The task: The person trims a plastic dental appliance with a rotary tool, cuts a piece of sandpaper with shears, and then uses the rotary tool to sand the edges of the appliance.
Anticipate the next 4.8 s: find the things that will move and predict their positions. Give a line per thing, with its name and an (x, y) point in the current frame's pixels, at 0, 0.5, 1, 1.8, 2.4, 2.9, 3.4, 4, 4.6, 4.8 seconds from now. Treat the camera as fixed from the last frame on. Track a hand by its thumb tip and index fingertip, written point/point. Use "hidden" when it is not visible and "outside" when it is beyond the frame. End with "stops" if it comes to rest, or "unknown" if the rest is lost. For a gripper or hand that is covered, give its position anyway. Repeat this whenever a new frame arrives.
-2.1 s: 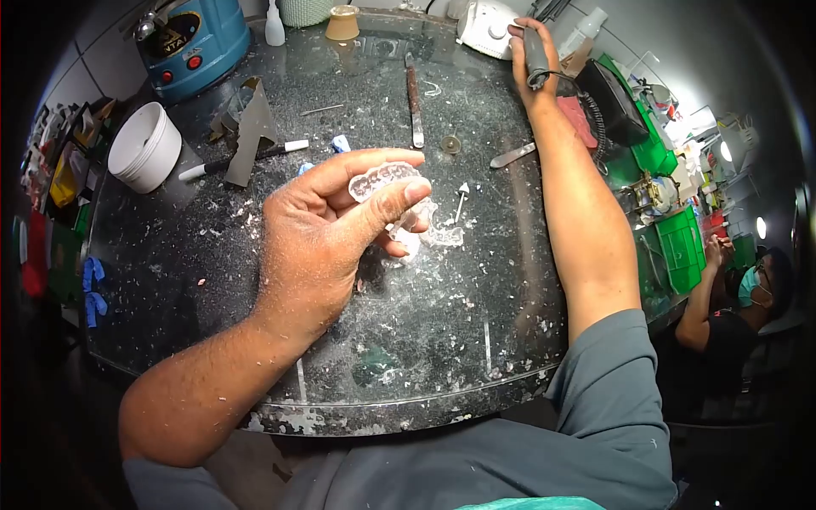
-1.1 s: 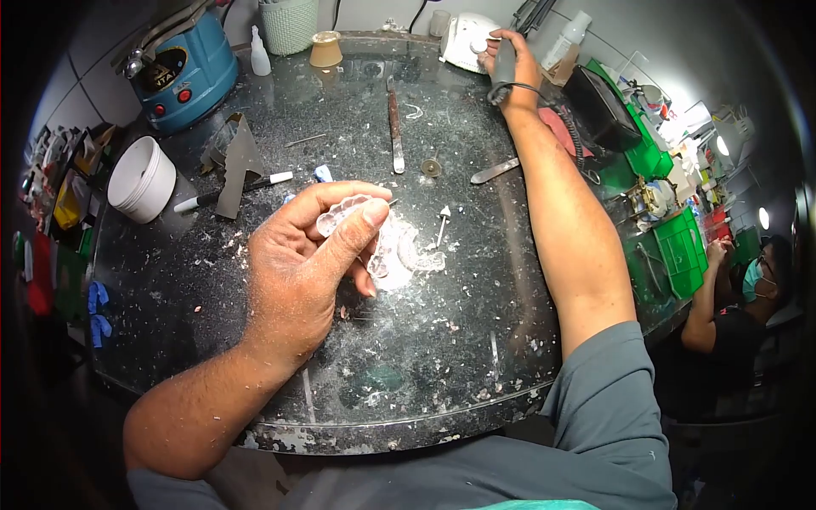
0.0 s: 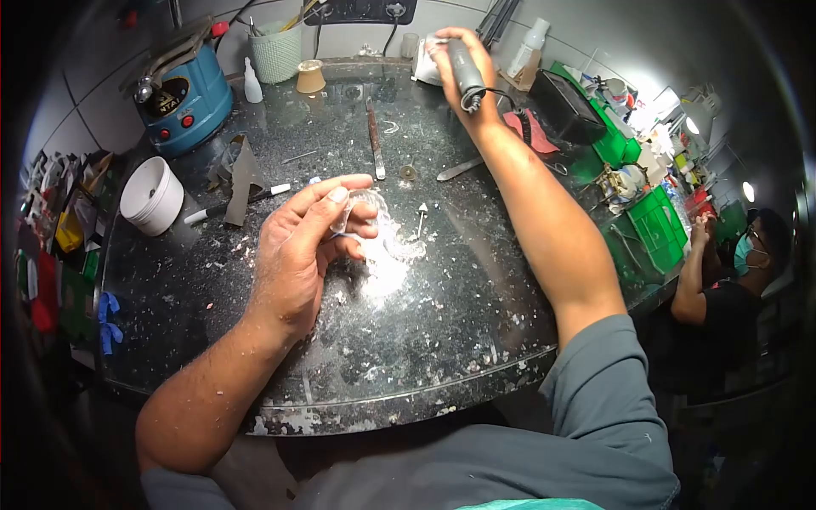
clear plastic dental aligner: (358, 210) (382, 208) (399, 204) (377, 189) (377, 191) (378, 190) (378, 190) (374, 189) (359, 187) (354, 196)
gray corded rotary tool: (464, 71) (502, 211) (499, 229) (475, 258) (472, 268) (471, 267) (472, 264) (471, 262) (465, 276) (459, 284)
left hand: (340, 188)/(363, 178) (356, 199)/(374, 173) (373, 216)/(388, 199) (343, 200)/(368, 182) (350, 206)/(370, 182) (352, 210)/(370, 181) (352, 209)/(372, 184) (348, 209)/(368, 185) (324, 184)/(352, 206) (332, 191)/(352, 200)
right hand: (428, 45)/(439, 36) (417, 204)/(417, 166) (425, 196)/(429, 166) (414, 231)/(422, 190) (406, 236)/(414, 200) (406, 233)/(419, 195) (408, 234)/(422, 195) (405, 237)/(417, 196) (400, 243)/(415, 216) (397, 248)/(401, 233)

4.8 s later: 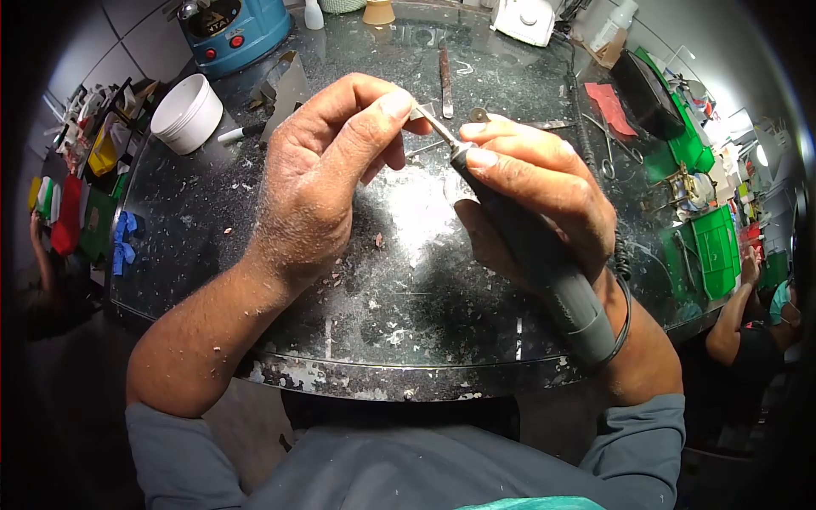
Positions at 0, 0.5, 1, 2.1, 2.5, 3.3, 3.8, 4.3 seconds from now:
clear plastic dental aligner: (418, 112) (423, 116) (427, 135) (455, 143) (459, 128) (436, 127) stops
gray corded rotary tool: (535, 249) (532, 253) (527, 267) (575, 224) (608, 213) (549, 232) (552, 239) (552, 240)
left hand: (390, 99)/(415, 119) (402, 115)/(434, 141) (406, 121)/(404, 177) (442, 152)/(443, 136) (425, 125)/(457, 140) (424, 141)/(437, 144) (432, 145)/(446, 153) (425, 144)/(441, 143)
right hand: (462, 188)/(475, 163) (463, 183)/(474, 163) (459, 207)/(481, 189) (475, 165)/(490, 113) (527, 147)/(528, 86) (477, 185)/(503, 132) (472, 187)/(503, 134) (468, 198)/(498, 150)

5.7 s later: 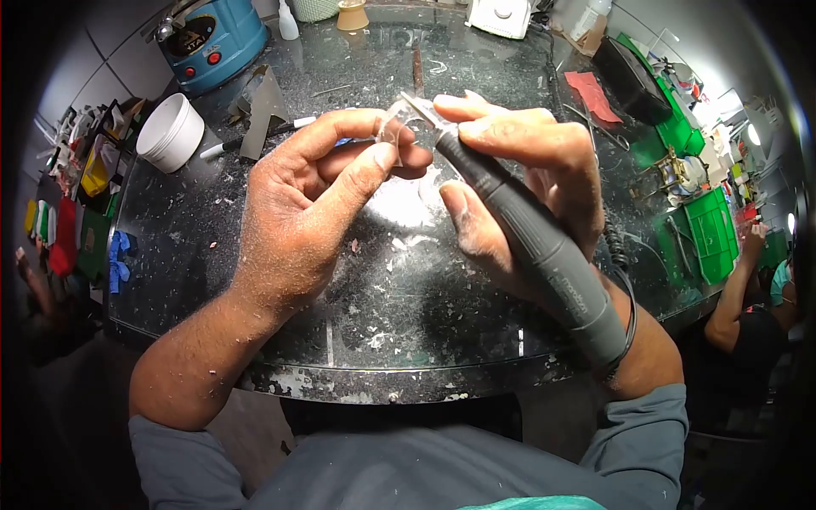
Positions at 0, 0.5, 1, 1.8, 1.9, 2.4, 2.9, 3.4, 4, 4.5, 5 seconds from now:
clear plastic dental aligner: (405, 121) (405, 124) (410, 127) (415, 134) (413, 133) (413, 129) (427, 154) (427, 162) (422, 137) stops
gray corded rotary tool: (533, 236) (523, 243) (524, 246) (526, 251) (526, 252) (532, 252) (576, 210) (573, 212) (595, 208) (538, 223) (533, 230)
left hand: (389, 151)/(403, 127) (386, 153)/(406, 136) (390, 162)/(405, 139) (401, 181)/(415, 144) (401, 175)/(412, 140) (392, 173)/(410, 143) (419, 185)/(434, 156) (400, 167)/(418, 146) (382, 147)/(413, 132) (384, 148)/(414, 127) (386, 148)/(412, 120)
right hand: (444, 197)/(477, 131) (433, 204)/(464, 145) (441, 206)/(464, 149) (442, 197)/(471, 146) (440, 196)/(475, 143) (437, 220)/(456, 156) (474, 142)/(488, 87) (474, 146)/(484, 92) (514, 129)/(509, 65) (456, 175)/(480, 120) (448, 178)/(480, 129)

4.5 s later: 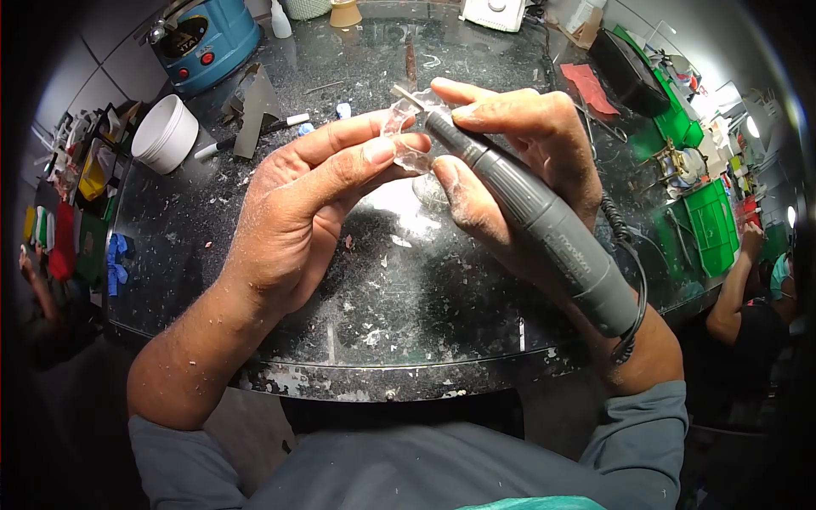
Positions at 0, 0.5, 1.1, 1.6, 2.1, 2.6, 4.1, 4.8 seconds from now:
clear plastic dental aligner: (408, 127) (407, 126) (403, 122) (401, 116) (394, 113) (393, 111) (400, 116) (402, 118)
gray corded rotary tool: (533, 214) (527, 222) (520, 230) (524, 226) (529, 228) (529, 234) (538, 226) (541, 223)
left hand: (373, 141)/(404, 119) (375, 142)/(403, 113) (368, 138)/(398, 112) (372, 138)/(389, 106) (372, 141)/(385, 99) (367, 143)/(379, 104) (386, 155)/(391, 94) (380, 151)/(389, 93)
right hand: (448, 167)/(470, 110) (439, 170)/(469, 119) (425, 187)/(451, 126) (433, 188)/(456, 131) (434, 188)/(461, 124) (438, 195)/(464, 131) (450, 177)/(474, 126) (451, 173)/(476, 116)

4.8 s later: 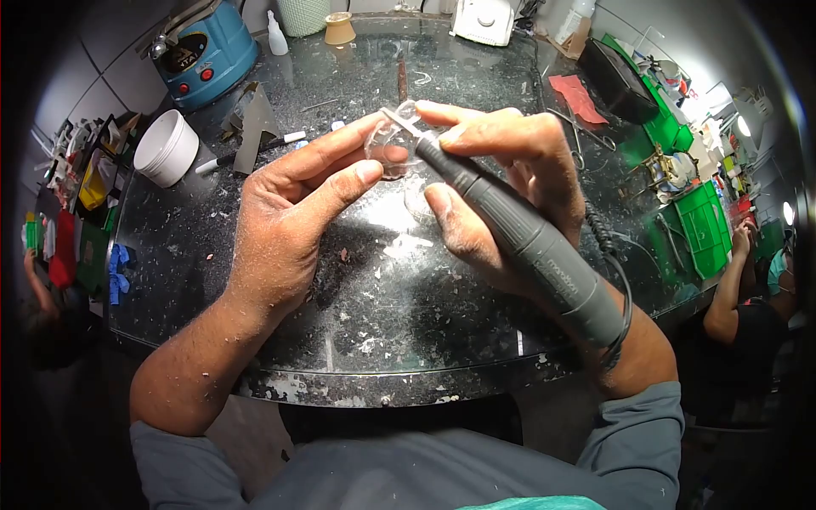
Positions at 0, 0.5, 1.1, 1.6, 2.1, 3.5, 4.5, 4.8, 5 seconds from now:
clear plastic dental aligner: (391, 138) (393, 141) (391, 143) (389, 142) (391, 141) (377, 157) (376, 150) stops
gray corded rotary tool: (520, 233) (518, 236) (513, 238) (516, 242) (514, 242) (496, 259) (492, 271) (495, 265) (493, 277)
left hand: (371, 170)/(379, 115) (378, 172)/(385, 121) (372, 170)/(390, 128) (375, 166)/(393, 126) (372, 170)/(392, 130) (376, 175)/(381, 148) (374, 170)/(365, 160) (376, 174)/(371, 161) (367, 174)/(363, 157)
right hand: (437, 189)/(457, 136) (435, 191)/(459, 133) (429, 191)/(451, 137) (434, 199)/(450, 147) (429, 196)/(452, 142) (414, 219)/(432, 164) (409, 233)/(430, 179) (414, 231)/(434, 179) (410, 247)/(428, 190)

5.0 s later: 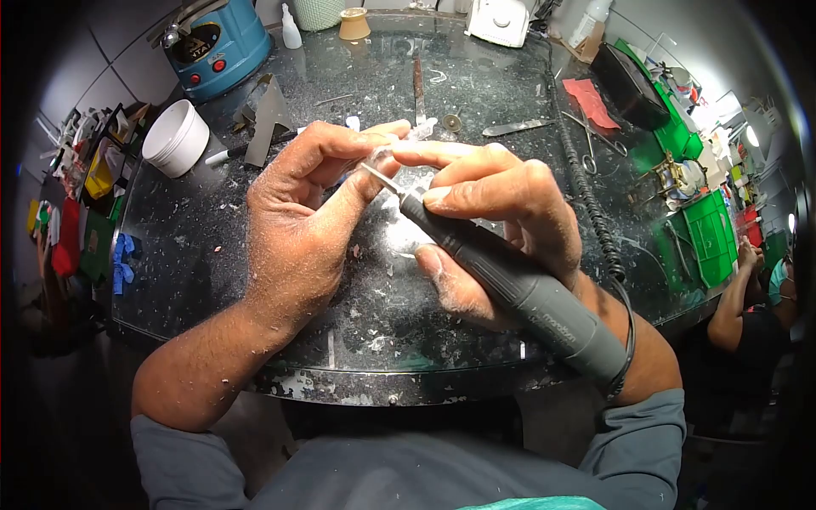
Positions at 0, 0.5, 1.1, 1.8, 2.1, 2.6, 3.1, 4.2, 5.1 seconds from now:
clear plastic dental aligner: (400, 142) (411, 144) (403, 139) (400, 140) (403, 141) (398, 144) (371, 147) (395, 170) (392, 173)
gray corded rotary tool: (513, 278) (513, 274) (512, 276) (510, 283) (512, 281) (512, 290) (498, 246) (507, 275) (509, 285)
left hand: (386, 169)/(383, 152) (394, 177)/(386, 165) (387, 175)/(384, 159) (378, 170)/(378, 155) (381, 169)/(381, 150) (376, 170)/(374, 151) (387, 157)/(376, 139) (378, 170)/(389, 173) (381, 166)/(386, 165)
right hand: (429, 245)/(453, 188) (418, 241)/(447, 184) (422, 249)/(450, 185) (424, 248)/(443, 195) (426, 243)/(449, 186) (426, 253)/(452, 190) (426, 196)/(419, 162) (422, 225)/(432, 178) (419, 238)/(428, 189)

